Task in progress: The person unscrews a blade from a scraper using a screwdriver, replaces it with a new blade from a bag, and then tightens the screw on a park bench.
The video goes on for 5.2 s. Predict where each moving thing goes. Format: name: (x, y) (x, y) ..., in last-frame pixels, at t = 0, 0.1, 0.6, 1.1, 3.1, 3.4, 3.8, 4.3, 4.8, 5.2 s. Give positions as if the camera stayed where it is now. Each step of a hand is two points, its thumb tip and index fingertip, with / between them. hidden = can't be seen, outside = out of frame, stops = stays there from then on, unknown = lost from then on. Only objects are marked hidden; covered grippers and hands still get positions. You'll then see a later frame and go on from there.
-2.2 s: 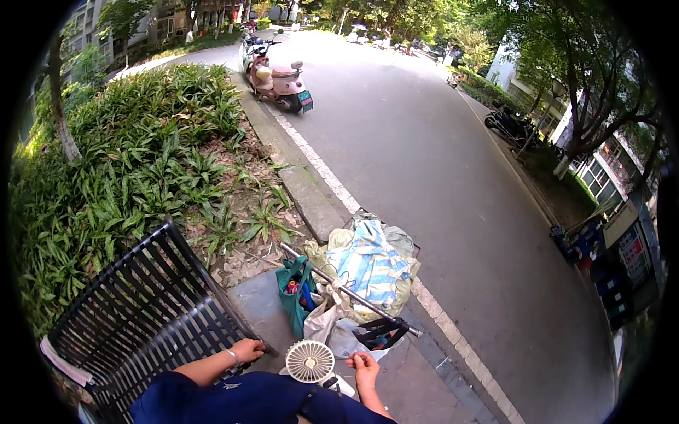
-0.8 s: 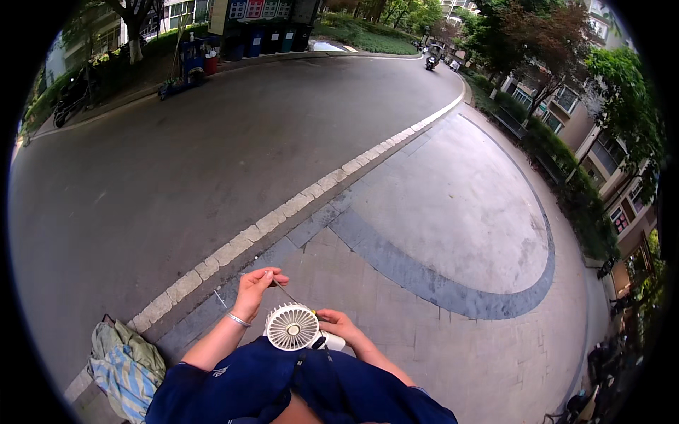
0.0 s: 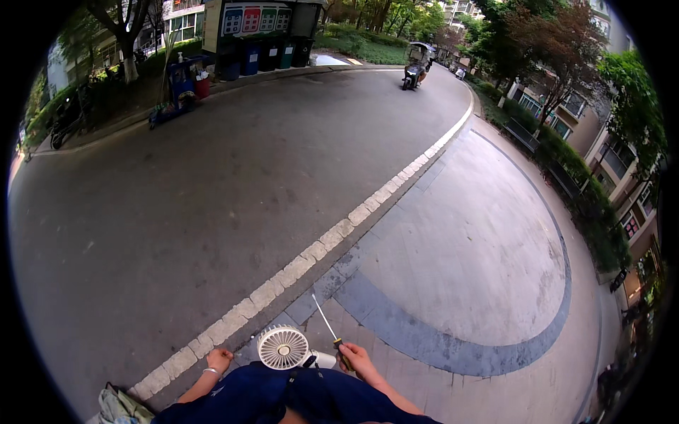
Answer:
yellow and black screwdriver: (333, 335) (332, 320) (319, 259) (292, 199) hidden hidden (216, 90) (200, 79) (202, 70) (201, 61)
left hand: (232, 355)/(230, 356) (228, 348)/(227, 349) (218, 304)/(217, 307) (191, 120)/(188, 113) (169, 118)/(169, 121) (175, 92)/(173, 92) (168, 94)/(166, 94) (164, 74)/(162, 73) (170, 68)/(168, 63) (168, 61)/(167, 62)
right hand: (340, 345)/(337, 350) (337, 332)/(335, 335) (313, 272)/(319, 272) (286, 210)/(289, 211) (232, 109)/(234, 110) (226, 106)/(228, 108) (215, 91)/(217, 91) (198, 81)/(199, 81) (200, 72)/(201, 72) (199, 63)/(200, 63)

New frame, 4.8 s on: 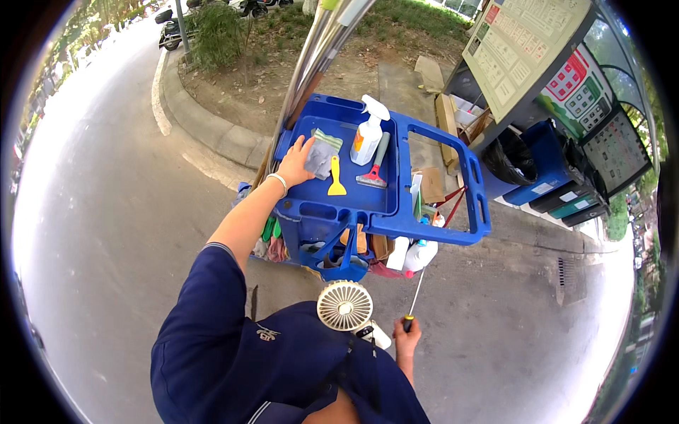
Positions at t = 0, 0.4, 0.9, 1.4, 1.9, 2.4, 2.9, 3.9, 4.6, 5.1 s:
yellow and black screwdriver: (412, 310) (439, 268) (439, 273) (423, 231) (384, 168) (396, 155) (441, 219) (456, 225) (409, 196) (394, 199)
red scraper with grey handle: (377, 166) (377, 166) (377, 166) (377, 166) (372, 182) (386, 163) (430, 206) (435, 210) (401, 176) (341, 142)
grey cloth: (319, 157) (320, 128) (338, 118) (331, 119) stops
green striped cloth: (329, 142) (329, 142) (329, 142) (322, 165) (317, 196) stops
thin metal scraper blade: hidden hidden (357, 130) (357, 130) (357, 130) (357, 130) (352, 139) (340, 162) (340, 183) (341, 198)
left hand: (311, 175)/(313, 138) (313, 132)/(306, 129) (326, 142)/(322, 124) (320, 162)/(325, 149) (327, 168)/(328, 163) (345, 141)/(349, 132) (357, 139)/(355, 141) (340, 162)/(340, 160) (362, 192)/(371, 161) (340, 138)/(352, 142)
right hand: (397, 321)/(401, 322) (424, 279)/(429, 281) (421, 280)/(426, 281) (407, 227)/(413, 226) (377, 174)/(387, 170) (383, 172)/(402, 162) (415, 225)/(442, 218) (425, 222)/(438, 219) (402, 189)/(409, 180) (380, 205)/(381, 199)

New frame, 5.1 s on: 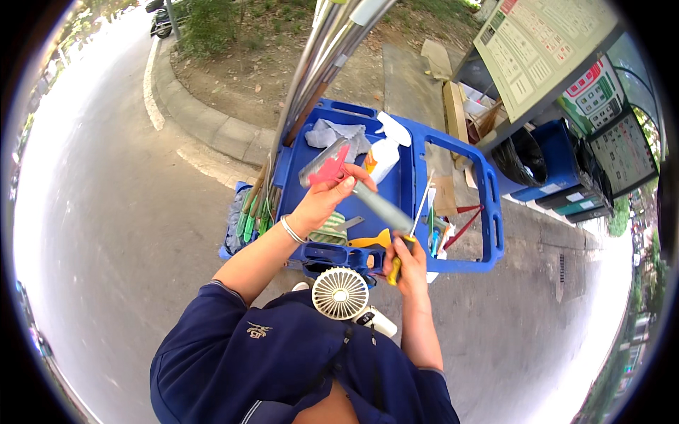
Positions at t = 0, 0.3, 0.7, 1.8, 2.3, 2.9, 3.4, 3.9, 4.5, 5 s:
yellow and black screwdriver: (411, 235) (419, 248) (422, 259) (406, 261) (401, 261) (396, 261) (396, 257) (386, 259) (391, 245) (397, 241)
red scraper with grey handle: (355, 189) (339, 192) (341, 195) (352, 202) (353, 205) (355, 207) (352, 201) (353, 199) (348, 195) (334, 193)
left hand: (354, 179)/(367, 180) (341, 182)/(360, 182) (353, 182)/(357, 187) (365, 199)/(371, 190) (366, 204)/(371, 203) (368, 206)/(374, 197) (366, 200)/(366, 206) (366, 198)/(366, 202) (361, 194)/(355, 204) (351, 187)/(343, 201)
right hand: (395, 242)/(395, 233) (414, 277)/(424, 250) (416, 292)/(427, 265) (412, 295)/(419, 269) (406, 292)/(411, 270) (403, 287)/(400, 268) (407, 280)/(403, 263) (394, 277)/(385, 269) (395, 268)/(398, 246) (403, 274)/(414, 247)

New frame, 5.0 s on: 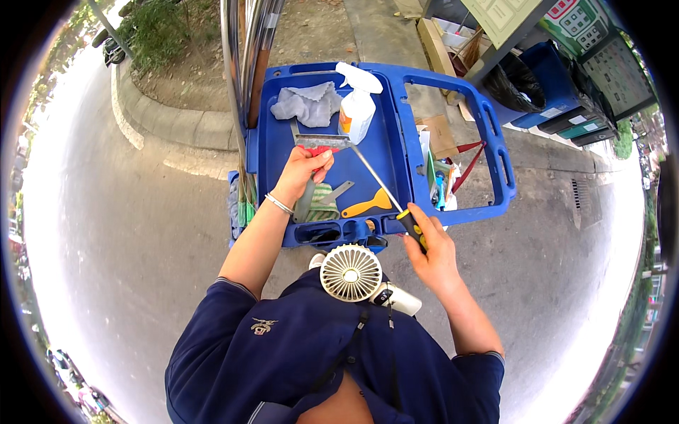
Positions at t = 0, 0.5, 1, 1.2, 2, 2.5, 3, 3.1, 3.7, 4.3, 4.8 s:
yellow and black screwdriver: (395, 201) (383, 201) (383, 196) (380, 197) (374, 186) (380, 190) (375, 194) (373, 193) (370, 176) (379, 206) (376, 198)
red scraper with grey handle: (314, 162) (318, 162) (321, 162) (320, 161) (313, 159) (315, 161) (315, 159) (315, 160) (312, 158) (329, 161) (329, 160)
left hand: (331, 151)/(327, 168) (334, 151)/(331, 167) (338, 153)/(334, 168) (336, 153)/(333, 169) (331, 148)/(328, 161) (330, 150)/(328, 160) (332, 149)/(332, 155) (332, 150)/(331, 158) (327, 148)/(326, 157) (343, 155)/(345, 162) (345, 155)/(347, 160)
right hand: (409, 237)/(416, 205) (402, 240)/(404, 208) (407, 236)/(407, 204) (399, 232)/(397, 201) (391, 216)/(383, 186) (395, 217)/(383, 187) (386, 222)/(381, 194) (385, 222)/(380, 194) (399, 208)/(383, 180) (390, 226)/(381, 205) (393, 226)/(388, 195)

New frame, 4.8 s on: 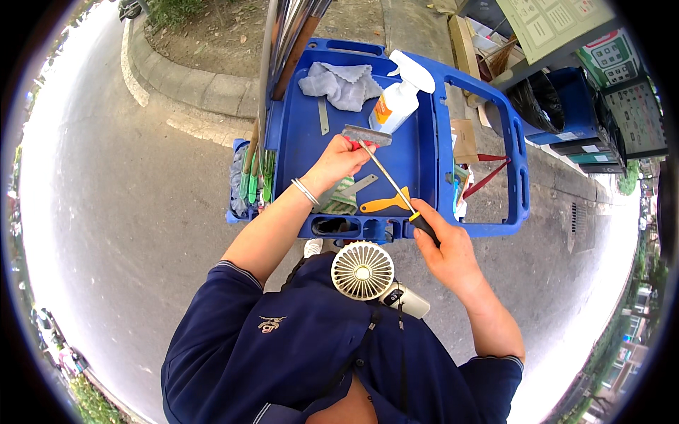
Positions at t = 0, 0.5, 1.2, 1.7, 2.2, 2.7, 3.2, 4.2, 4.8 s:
yellow and black screwdriver: (406, 202) (408, 200) (392, 182) (435, 215) (418, 207) (389, 209) (393, 192) (390, 194) (441, 131)
red scraper with grey handle: (358, 149) (359, 152) (347, 143) (348, 151) (351, 150) (351, 148) (342, 122) (349, 132) (380, 175)
left hand: (376, 147)/(377, 154) (377, 146)/(375, 155) (366, 138)/(361, 150) (355, 136)/(366, 138) (353, 139)/(367, 138) (352, 128)/(372, 128) (300, 68)/(371, 65) (318, 78)/(382, 76) (359, 143)/(406, 137)
right hand: (419, 234)/(419, 201) (422, 232)/(420, 198) (415, 219)/(408, 187) (429, 243)/(427, 212) (420, 240)/(425, 203) (396, 236)/(393, 205) (397, 226)/(397, 187) (396, 225)/(391, 185) (426, 165)/(436, 126)

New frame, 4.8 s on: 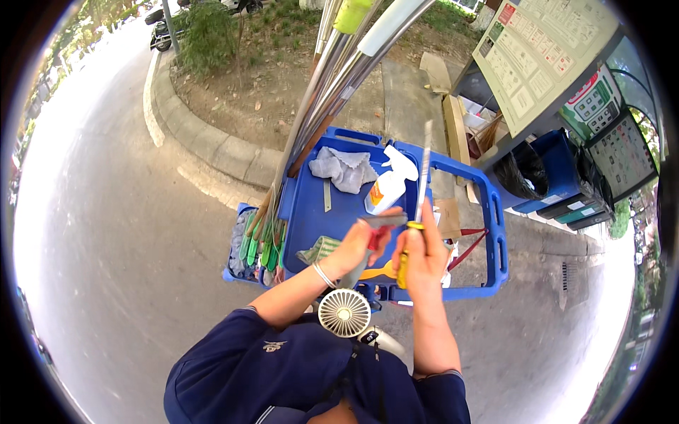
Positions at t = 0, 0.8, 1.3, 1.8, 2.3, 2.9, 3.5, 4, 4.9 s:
yellow and black screwdriver: (419, 210) (384, 252) (305, 313) (353, 238) (320, 215) (209, 312) (179, 358) (171, 362) outside
red scraper with grey handle: (371, 244) (269, 275) (237, 418) outside outside outside outside outside hidden
thin metal scraper blade: (356, 253) (356, 253) (356, 253) hidden hidden (215, 316) (187, 361) (182, 362) hidden
left hand: (357, 218)/(393, 215) (225, 249)/(287, 242) (223, 403)/(233, 411) outside outside outside outside outside unknown
right hand: (407, 236)/(416, 206) (386, 276)/(387, 251) (316, 315)/(315, 306) (366, 247)/(361, 234) (318, 230)/(316, 221) (221, 317)/(217, 315) (191, 357)/(187, 356) (188, 366)/(183, 366) outside

